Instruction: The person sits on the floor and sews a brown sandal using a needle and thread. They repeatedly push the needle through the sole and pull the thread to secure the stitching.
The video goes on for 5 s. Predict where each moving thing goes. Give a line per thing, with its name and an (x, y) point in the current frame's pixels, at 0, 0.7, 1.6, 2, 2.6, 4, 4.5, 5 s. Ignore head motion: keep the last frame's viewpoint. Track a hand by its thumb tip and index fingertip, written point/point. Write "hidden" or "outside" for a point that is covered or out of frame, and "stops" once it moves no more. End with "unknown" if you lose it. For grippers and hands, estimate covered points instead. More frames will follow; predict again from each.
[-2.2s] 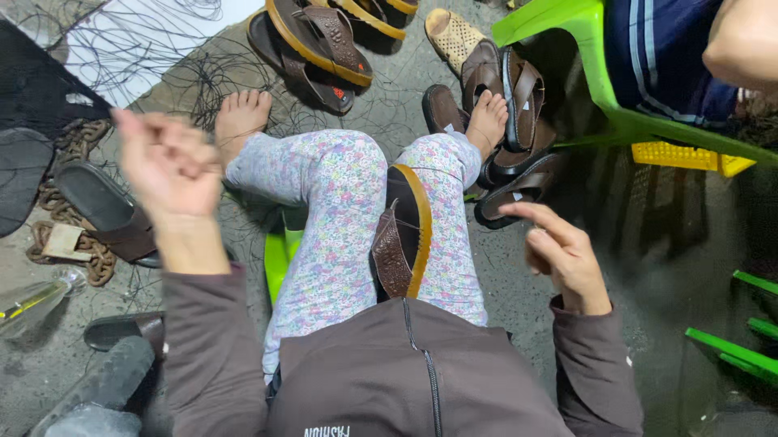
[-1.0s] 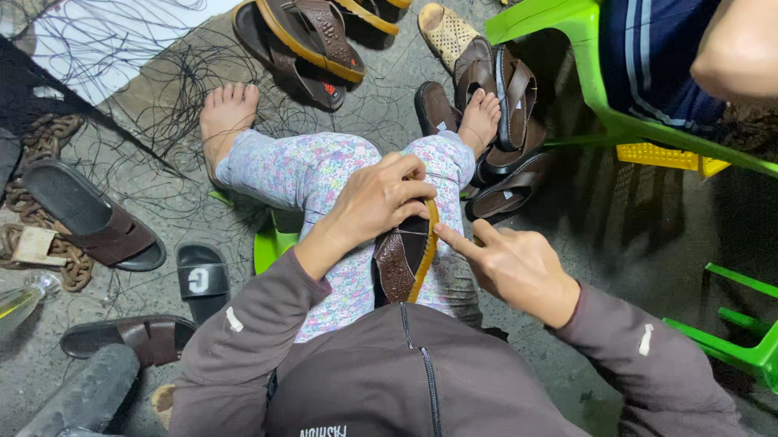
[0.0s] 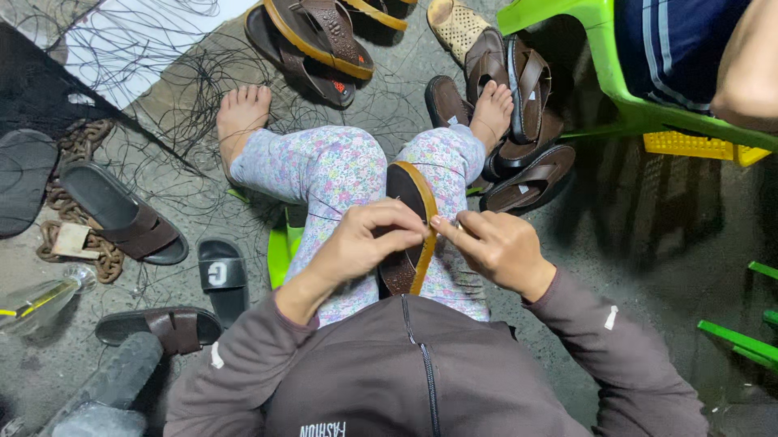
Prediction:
wooden-handled sewing awl: (438, 223) (492, 234) hidden hidden (489, 236) hidden (436, 220) (439, 217)
black sewing thread: (346, 222) (455, 228) (368, 198) (366, 198) (440, 227) hidden hidden hidden
left hand: (419, 236)/(428, 234) (419, 217)/(414, 200) (414, 231)/(411, 241) (403, 234)/(404, 240) (412, 226)/(415, 224) (224, 145)/(228, 167) (368, 183)/(368, 166) (429, 198)/(427, 182)
right hand: (458, 232)/(439, 223) (524, 258)/(494, 232) (449, 261)/(449, 245) (528, 220)/(519, 218) (464, 237)/(475, 204) (500, 215)/(488, 187) (466, 233)/(436, 216) (477, 236)/(443, 214)

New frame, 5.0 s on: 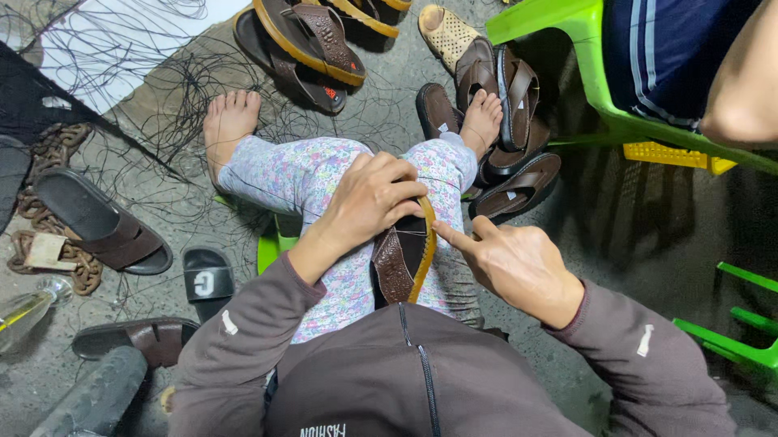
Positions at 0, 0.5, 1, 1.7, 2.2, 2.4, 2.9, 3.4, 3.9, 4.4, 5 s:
wooden-handled sewing awl: (436, 228) (430, 224) (433, 230) (447, 230) (486, 243) (465, 270) (437, 252) (683, 254) (463, 231) (468, 220) (504, 226)
black sewing thread: hidden hidden (341, 232) (348, 224) (437, 234) (379, 216) (379, 217) (416, 222) (434, 231) (433, 184) (452, 236)
left hand: (427, 210)/(424, 194) (427, 205)/(420, 193) (409, 250)/(409, 254) (418, 237)/(414, 210) (412, 248)/(416, 244) (430, 245)/(420, 255) (410, 244)/(409, 247) (409, 236)/(418, 224) (413, 247)/(414, 246) (367, 128)/(378, 144) (437, 222)/(436, 235)
right hand: (474, 248)/(440, 226) (451, 238)/(431, 229) (452, 238)/(431, 230) (480, 245)/(452, 228) (454, 248)/(455, 237) (435, 271)/(432, 265) (447, 260)/(440, 253) (705, 234)/(697, 231) (443, 235)/(442, 215) (442, 241)/(437, 239) (463, 239)/(459, 225)

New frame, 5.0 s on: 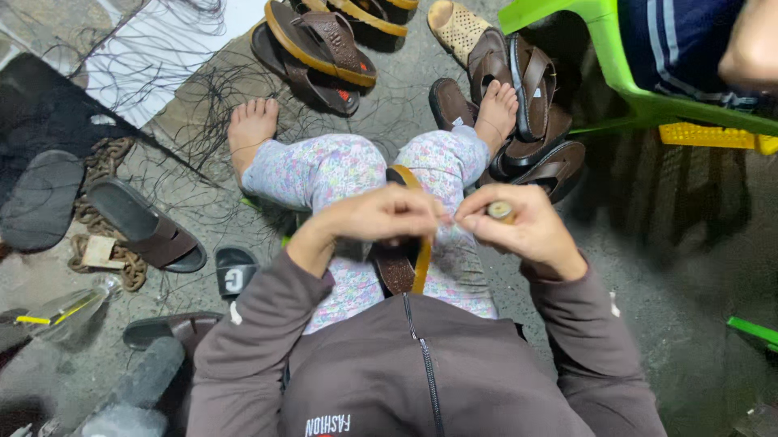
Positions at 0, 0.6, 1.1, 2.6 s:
brown sandal with tan sole: (404, 240) (403, 237) (425, 237) outside
wooden-handled sewing awl: (500, 211) (435, 294) (490, 248) (536, 7)
black sewing thread: (447, 223) (340, 192) hidden hidden
left hand: (430, 210)/(431, 223) (154, 152)/(146, 151) (397, 193)/(394, 140) (473, 236)/(465, 220)
right hand: (459, 226)/(454, 212) (414, 303)/(430, 259) (456, 273)/(466, 215) outside

